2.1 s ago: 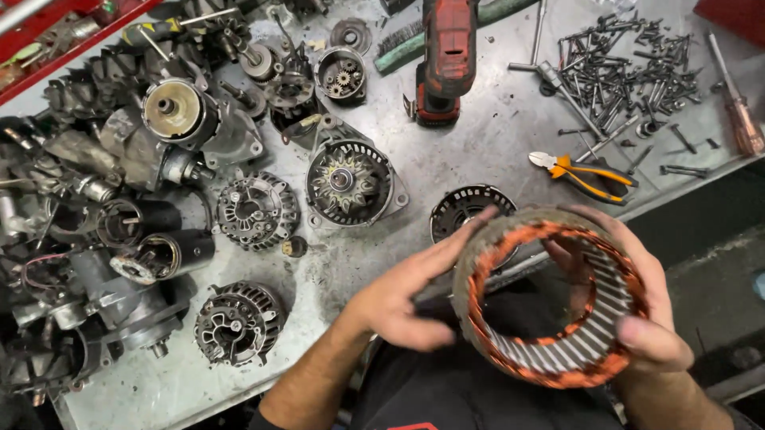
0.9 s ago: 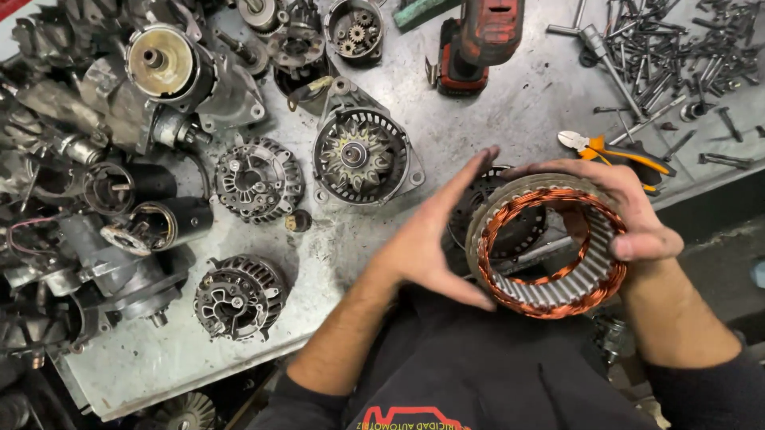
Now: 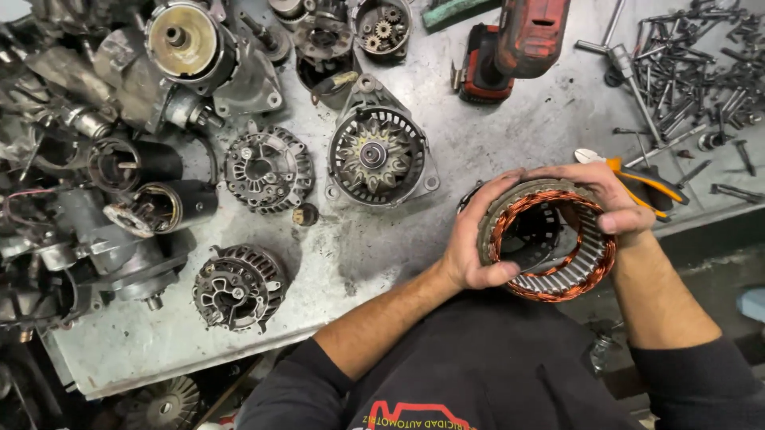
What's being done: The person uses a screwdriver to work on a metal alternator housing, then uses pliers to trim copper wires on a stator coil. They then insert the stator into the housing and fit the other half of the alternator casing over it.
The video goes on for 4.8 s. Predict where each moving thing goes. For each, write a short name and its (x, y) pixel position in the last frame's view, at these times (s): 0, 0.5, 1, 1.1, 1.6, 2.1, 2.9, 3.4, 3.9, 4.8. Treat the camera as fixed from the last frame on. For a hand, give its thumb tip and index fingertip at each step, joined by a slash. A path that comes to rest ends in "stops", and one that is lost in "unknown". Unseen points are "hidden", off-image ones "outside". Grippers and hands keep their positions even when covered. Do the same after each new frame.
left hand: (513, 269)/(514, 183) (509, 262)/(510, 180) (509, 253)/(507, 174) (507, 251)/(506, 173) (506, 251)/(505, 174) (505, 249)/(509, 174) (468, 225)/(476, 208) (461, 234)/(477, 218) (473, 241)/(480, 223) (471, 263)/(465, 248)
right hand: (608, 229)/(535, 177) (602, 224)/(529, 177) (600, 218)/(529, 174) (599, 217)/(530, 173) (585, 223)/(524, 175) (591, 226)/(529, 176) (594, 225)/(529, 180) (607, 227)/(541, 177) (599, 244)/(536, 188) (618, 235)/(548, 185)

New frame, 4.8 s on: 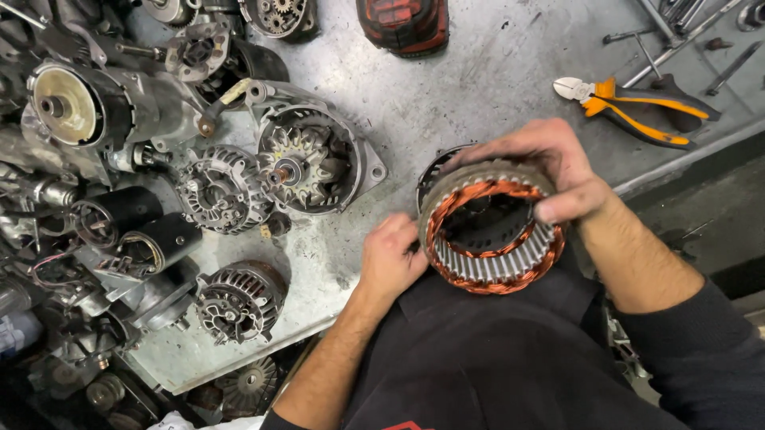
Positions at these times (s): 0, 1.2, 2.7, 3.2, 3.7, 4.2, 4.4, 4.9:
copper-wound stator ring: (493, 228) (495, 236) (486, 248) (491, 240) (501, 236) (514, 241) (504, 240) (505, 231)
left hand: (433, 242)/(426, 227) (436, 247)/(430, 244) (438, 256)/(436, 236) (428, 230)/(425, 212) (440, 196)/(441, 174) (442, 196)/(435, 177) (441, 197)/(440, 178) (442, 185)/(440, 170)
right hand: (544, 221)/(468, 166) (556, 223)/(493, 167) (539, 241)/(462, 192) (544, 231)/(467, 183) (560, 219)/(488, 167) (565, 222)/(498, 188) (560, 219)/(500, 184) (569, 207)/(506, 168)

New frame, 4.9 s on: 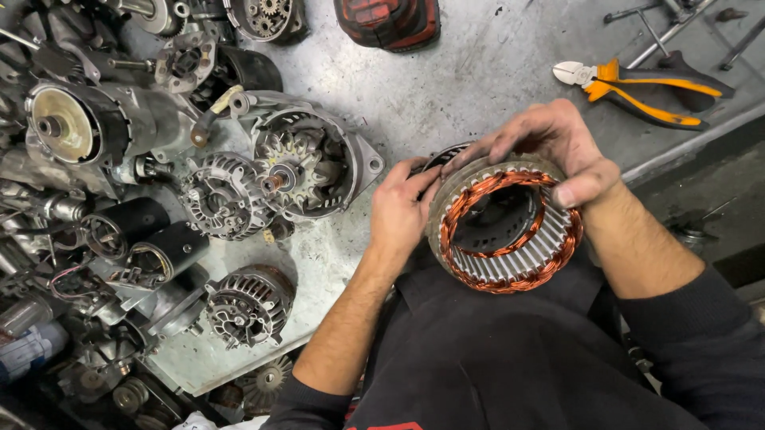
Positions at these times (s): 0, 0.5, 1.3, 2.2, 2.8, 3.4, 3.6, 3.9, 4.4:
copper-wound stator ring: (504, 225) (500, 230) (486, 233) (486, 221) (483, 224) (491, 217) (494, 226) (490, 240) (488, 245)
left hand: (440, 180)/(438, 165) (439, 186)/(437, 169) (427, 224)/(421, 207) (443, 187)/(447, 167) (442, 190)/(448, 167) (433, 212)/(437, 193) (423, 218)/(434, 206) (421, 225)/(430, 213) (419, 227)/(427, 216)
right hand: (565, 198)/(499, 161) (554, 206)/(495, 170) (540, 216)/(485, 176) (539, 208)/(499, 160) (515, 297)/(534, 143) (523, 282)/(517, 157) (532, 291)/(522, 167) (521, 302)/(519, 180) (516, 304)/(510, 191)

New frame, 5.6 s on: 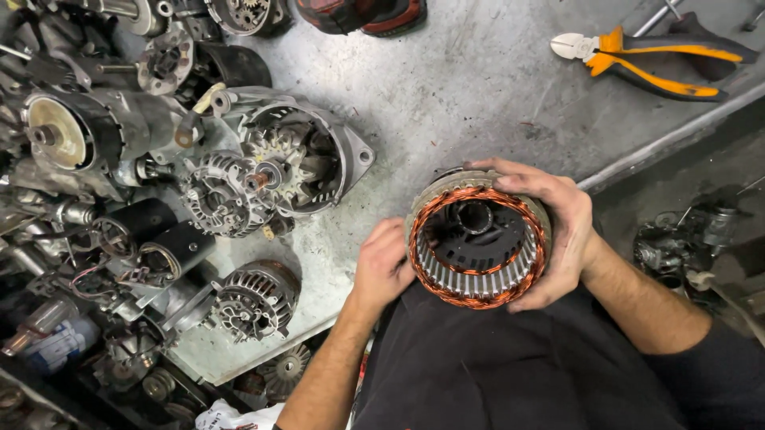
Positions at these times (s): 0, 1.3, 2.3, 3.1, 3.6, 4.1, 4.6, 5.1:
copper-wound stator ring: (478, 239) (480, 246) (478, 244) (473, 243) (468, 238) (468, 239) (494, 235) (537, 272)
slotted alternator rear housing with black rectifier: (476, 222) (476, 222) (476, 222) (476, 222) (427, 251) (403, 256) (363, 292) outside
left hand: (422, 251)/(420, 237) (424, 263)/(429, 254) (420, 234)/(418, 222) (417, 241)/(405, 201) (424, 252)/(421, 186) (436, 259)/(426, 177) (437, 276)/(418, 195) (418, 362)/(375, 261)
right hand: (509, 298)/(496, 181) (520, 303)/(487, 186) (518, 302)/(490, 185) (511, 301)/(486, 185) (505, 310)/(487, 183) (452, 298)/(491, 174) (482, 287)/(534, 188) (518, 326)/(583, 207)

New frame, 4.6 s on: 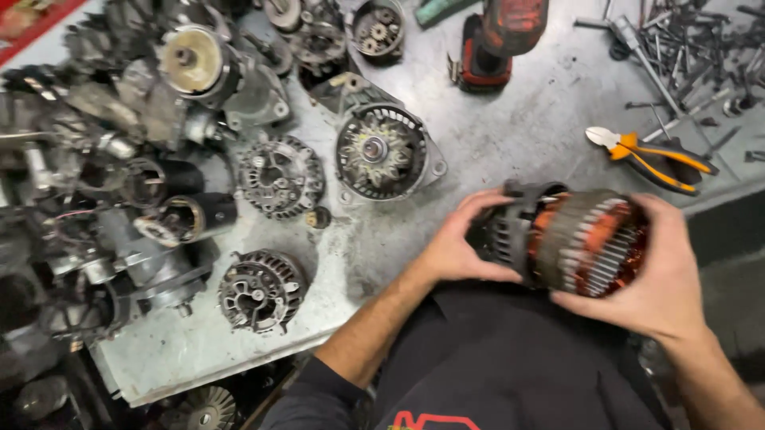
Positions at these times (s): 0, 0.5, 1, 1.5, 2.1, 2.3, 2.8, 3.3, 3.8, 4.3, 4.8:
copper-wound stator ring: (588, 242) (623, 281) (614, 285) (606, 299) (607, 311) (607, 309) (608, 307) (600, 304) (598, 306) (613, 290) (600, 311)
slotted alternator rear housing with black rectifier: (521, 234) (541, 300) (538, 310) (547, 324) (560, 333) (564, 334) (568, 334) (555, 318) (559, 322) (578, 319) (562, 332)
left hand: (516, 282)/(513, 204) (514, 347)/(527, 215) (526, 348)/(515, 219) (525, 352)/(530, 236) (528, 356)/(552, 245) (530, 355)/(553, 245) (531, 360)/(549, 248) (532, 357)/(538, 242) (529, 358)/(539, 247) (544, 358)/(556, 247) (529, 299)/(555, 250)
right hand: (564, 294)/(635, 202) (602, 333)/(667, 228) (612, 340)/(638, 226) (605, 353)/(629, 237) (601, 364)/(632, 251) (601, 363)/(624, 251) (589, 360)/(609, 251) (588, 335)/(587, 242) (589, 336)/(583, 245) (592, 323)/(590, 230) (583, 367)/(587, 246)

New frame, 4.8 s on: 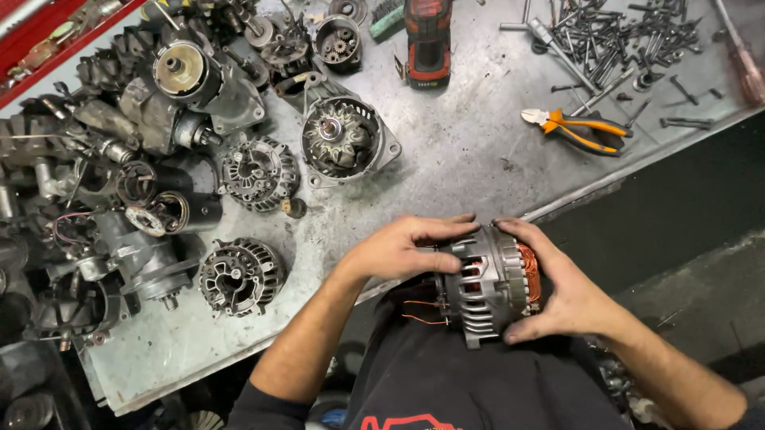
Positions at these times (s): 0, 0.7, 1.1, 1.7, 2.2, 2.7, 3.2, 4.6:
copper-wound stator ring: (516, 277) (537, 264) (547, 258) (536, 254) (481, 224) (479, 204) (508, 206) hidden
slotted alternator rear housing with black rectifier: (473, 287) (525, 248) (557, 214) (541, 209) (483, 255) (487, 244) (509, 252) (466, 194)
left hand: (454, 270)/(476, 227) (455, 151)/(479, 180) (484, 178)/(507, 166) (463, 185)/(495, 185) (440, 213)/(457, 196) (443, 226)/(450, 184) (452, 233)/(472, 181) (441, 172)/(436, 162)
right hand: (508, 334)/(502, 222) (562, 245)/(517, 204) (578, 234)/(534, 208) (585, 219)/(521, 192) (543, 203)/(495, 205) (554, 221)/(513, 188) (547, 269)/(537, 178) (479, 226)/(507, 165)

